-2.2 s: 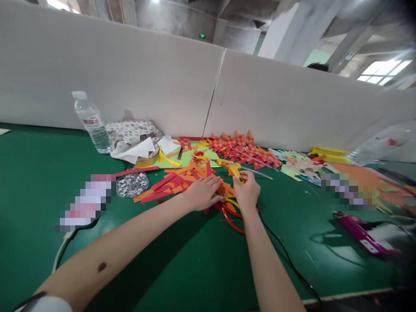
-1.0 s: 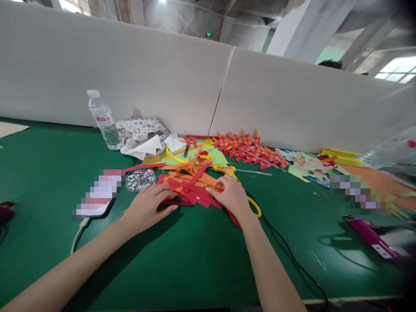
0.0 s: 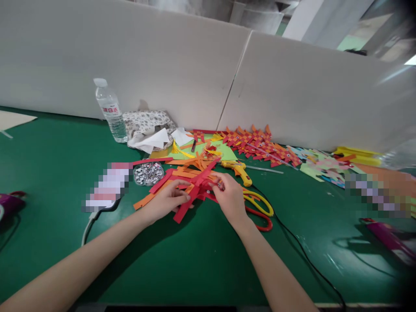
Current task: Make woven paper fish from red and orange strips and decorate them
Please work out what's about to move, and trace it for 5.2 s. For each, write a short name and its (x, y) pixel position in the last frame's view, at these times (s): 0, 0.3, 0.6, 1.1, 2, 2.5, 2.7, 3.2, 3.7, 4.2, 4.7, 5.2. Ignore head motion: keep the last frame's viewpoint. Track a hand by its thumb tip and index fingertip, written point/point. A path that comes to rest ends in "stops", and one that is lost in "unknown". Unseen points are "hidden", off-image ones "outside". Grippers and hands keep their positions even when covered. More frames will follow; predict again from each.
red paper strip: (211, 179) (218, 172) (223, 170) (156, 196) (195, 190) (190, 197) (187, 199) (190, 198) (198, 191) stops
left hand: (192, 193)/(191, 185) (192, 198)/(194, 189) (191, 189)/(192, 191) (185, 178)/(201, 192) (201, 205)/(198, 191) (199, 204)/(198, 201) (197, 199)/(195, 201) (197, 203)/(195, 208) (197, 194)/(194, 193) (199, 202)/(194, 192) stops
right hand: (215, 180)/(212, 175) (216, 174)/(217, 180) (220, 174)/(220, 178) (178, 220)/(171, 220) (200, 185)/(204, 191) (194, 192)/(197, 194) (193, 192)/(196, 194) (196, 190)/(200, 184) (206, 183)/(216, 175) (207, 183)/(217, 176) (208, 182)/(217, 176) (211, 180)/(218, 176)

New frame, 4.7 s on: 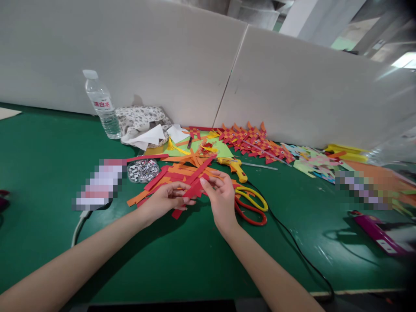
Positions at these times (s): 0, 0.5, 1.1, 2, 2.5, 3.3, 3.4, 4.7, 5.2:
red paper strip: (195, 187) (196, 187) (197, 185) (192, 184) (187, 181) (185, 179) (185, 179) (190, 188) (189, 190)
left hand: (194, 199)/(190, 188) (195, 197)/(189, 189) (192, 197)/(190, 187) (183, 176)/(179, 178) (180, 175)/(176, 167) (175, 171)/(171, 168) (175, 171)/(171, 168) (187, 187)/(187, 183) (193, 192)/(191, 191)
right hand: (204, 178)/(213, 172) (206, 176)/(214, 172) (211, 172)/(220, 171) (211, 172)/(215, 166) (198, 181)/(209, 171) (201, 178)/(209, 172) (201, 178)/(210, 171) (200, 182)/(204, 170) (196, 183)/(204, 172)

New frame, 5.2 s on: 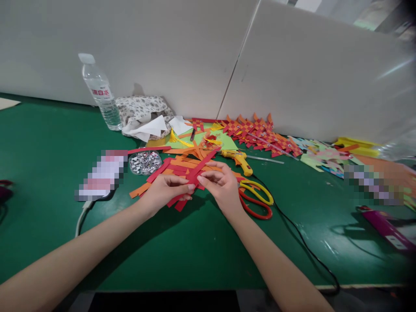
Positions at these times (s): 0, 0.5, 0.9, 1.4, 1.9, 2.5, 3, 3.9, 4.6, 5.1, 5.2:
red and yellow handled scissors: (250, 192) (250, 192) (250, 192) (250, 192) (250, 192) (243, 188) (256, 179) (197, 185) (201, 183) (197, 185) (197, 185)
red paper strip: (193, 183) (194, 182) (196, 182) (197, 183) (192, 194) (183, 178) (186, 175) (175, 161) stops
left hand: (197, 185)/(195, 184) (197, 182)/(196, 181) (197, 187)/(197, 186) (199, 191)/(196, 192) (198, 189)/(193, 190) (187, 171)/(185, 172) (188, 170)/(186, 170) (178, 163)/(176, 162) (172, 160)/(172, 158) (175, 165)/(176, 162) (175, 166)/(176, 164)
right hand: (200, 176)/(208, 165) (202, 174)/(211, 163) (204, 173)/(212, 161) (212, 167)/(222, 157) (200, 175)/(207, 162) (263, 203)/(255, 193) (241, 181)/(252, 186) (190, 192)/(206, 181) (196, 191)/(211, 179) (191, 192)/(206, 181) (191, 191)/(206, 181)

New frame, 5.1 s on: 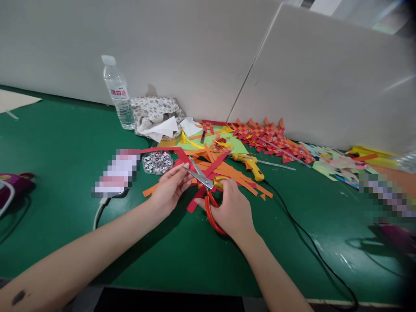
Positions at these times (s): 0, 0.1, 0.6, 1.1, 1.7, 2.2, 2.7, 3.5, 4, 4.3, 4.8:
red and yellow handled scissors: (211, 188) (212, 188) (210, 188) (210, 188) (211, 189) (212, 189) (213, 189) (214, 189) (214, 189) (215, 189) (226, 186)
red paper strip: (187, 163) (187, 163) (187, 164) (188, 164) (188, 164) (189, 166) (193, 168) (197, 172) (201, 177) stops
left hand: (188, 167)/(189, 164) (188, 168)/(189, 166) (189, 168)/(190, 167) (189, 168)/(190, 167) (190, 167)/(190, 167) (192, 167)/(191, 167) (196, 169)/(196, 170) (200, 171)/(199, 173) (205, 177)/(203, 178) stops
right hand: (203, 194)/(218, 185) (203, 194)/(218, 185) (202, 194)/(217, 185) (202, 194)/(217, 187) (201, 194)/(216, 190) (202, 194)/(218, 193) (203, 194)/(217, 191) (204, 195)/(220, 195) (204, 194)/(220, 197) (205, 194)/(220, 196) (214, 187)/(229, 196)

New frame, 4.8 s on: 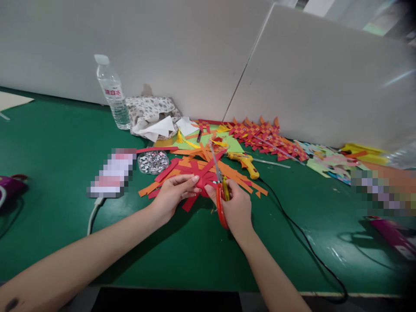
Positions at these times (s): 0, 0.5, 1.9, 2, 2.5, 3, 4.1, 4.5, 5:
red and yellow handled scissors: (220, 184) (222, 182) (228, 184) (228, 184) (234, 181) (223, 184) (235, 177) (234, 180) (238, 178)
red paper strip: (198, 177) (195, 176) (203, 178) (203, 178) (188, 164) (197, 174) (192, 186) (191, 190) (191, 190)
left hand: (201, 176)/(199, 178) (199, 174)/(197, 176) (209, 189)/(201, 181) (210, 191)/(202, 187) (201, 177)/(193, 176) (205, 181)/(198, 181) (196, 190)/(192, 187) (213, 211)/(212, 185) (204, 184)/(204, 183)
right hand: (209, 185)/(224, 194) (209, 186)/(221, 188) (207, 195)/(220, 186) (207, 194)/(220, 187) (212, 188)/(225, 183) (205, 193)/(218, 189) (224, 185)/(232, 179) (215, 189)/(225, 183) (220, 187)/(229, 182)

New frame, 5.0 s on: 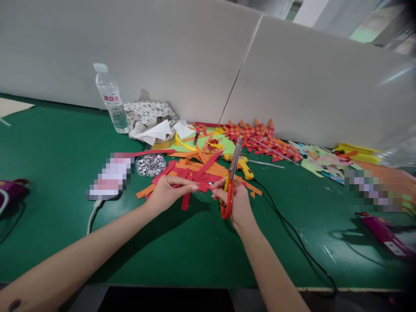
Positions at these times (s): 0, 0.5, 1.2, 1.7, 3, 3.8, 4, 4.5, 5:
red and yellow handled scissors: (231, 179) (227, 179) (227, 186) (239, 177) (235, 177) (231, 181) (227, 182) stops
red paper strip: (187, 192) (187, 192) (187, 192) (187, 192) (205, 186) (209, 190) (207, 191) stops
left hand: (199, 185)/(199, 184) (181, 168)/(180, 165) (173, 157)/(165, 160) (172, 164)/(176, 150) (201, 187)/(205, 186) (210, 194)/(203, 196) (207, 186)/(202, 184) stops
right hand: (214, 187)/(223, 182) (217, 187)/(223, 180) (222, 193)/(229, 186) (224, 185)/(235, 179) (217, 191)/(224, 183) (209, 188)/(224, 183) (207, 193)/(221, 185) (205, 195)/(219, 187) (204, 196)/(217, 187)

